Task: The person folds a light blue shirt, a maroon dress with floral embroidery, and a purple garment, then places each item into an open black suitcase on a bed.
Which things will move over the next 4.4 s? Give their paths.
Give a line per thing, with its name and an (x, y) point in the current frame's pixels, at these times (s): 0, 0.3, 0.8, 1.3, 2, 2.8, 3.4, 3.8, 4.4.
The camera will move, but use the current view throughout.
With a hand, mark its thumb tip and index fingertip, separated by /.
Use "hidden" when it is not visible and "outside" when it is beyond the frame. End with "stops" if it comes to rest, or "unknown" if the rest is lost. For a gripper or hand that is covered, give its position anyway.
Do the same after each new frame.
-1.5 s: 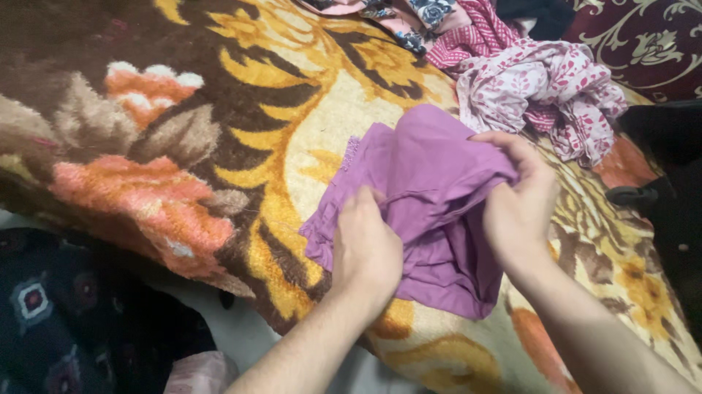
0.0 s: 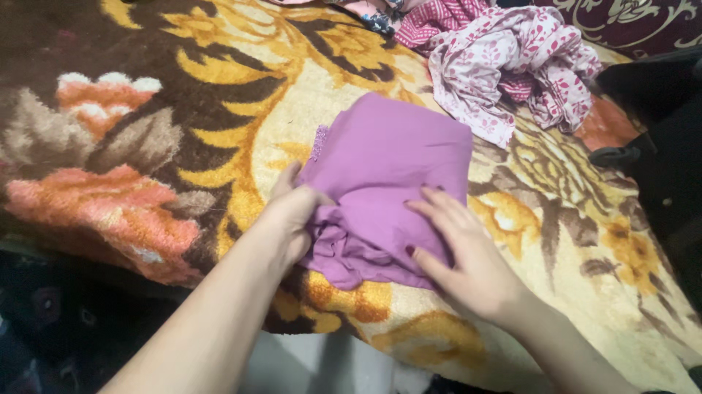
purple garment: (389, 188) (392, 187) (385, 192) (385, 186) (372, 195) (401, 180) (594, 137) (558, 180) (529, 6)
left hand: (333, 206)/(300, 156) (349, 224)/(313, 148) (336, 151)/(314, 133) (361, 96)/(340, 111) (387, 190)/(376, 136) (426, 292)/(398, 161) (447, 183)/(585, 191) (408, 156)/(472, 133) (539, 2)/(544, 16)
right hand: (418, 253)/(420, 198) (422, 253)/(449, 197) (454, 259)/(439, 217) (424, 186)/(440, 140) (378, 173)/(381, 136) (466, 149)/(438, 144) outside (622, 211)/(579, 199) (582, 108)/(508, 91)

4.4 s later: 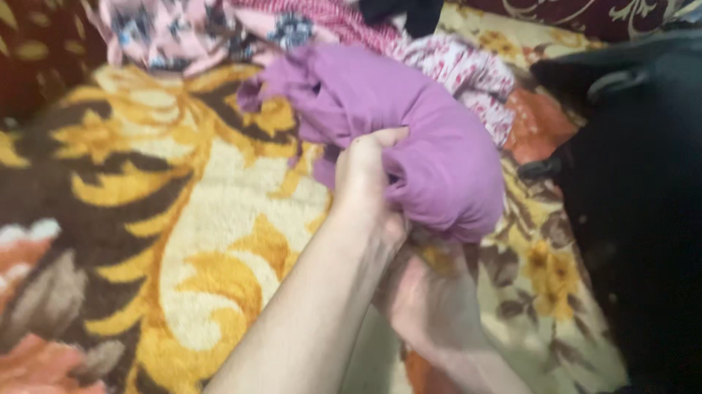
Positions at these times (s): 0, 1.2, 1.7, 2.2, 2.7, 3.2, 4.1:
purple garment: (395, 131) outside outside outside outside (686, 186) (646, 190)
left hand: (402, 131)/(417, 129) outside outside outside outside (673, 235)/(630, 144) (647, 234)/(601, 182)
right hand: (454, 231)/(384, 220) outside outside outside outside outside (684, 237)/(668, 184)

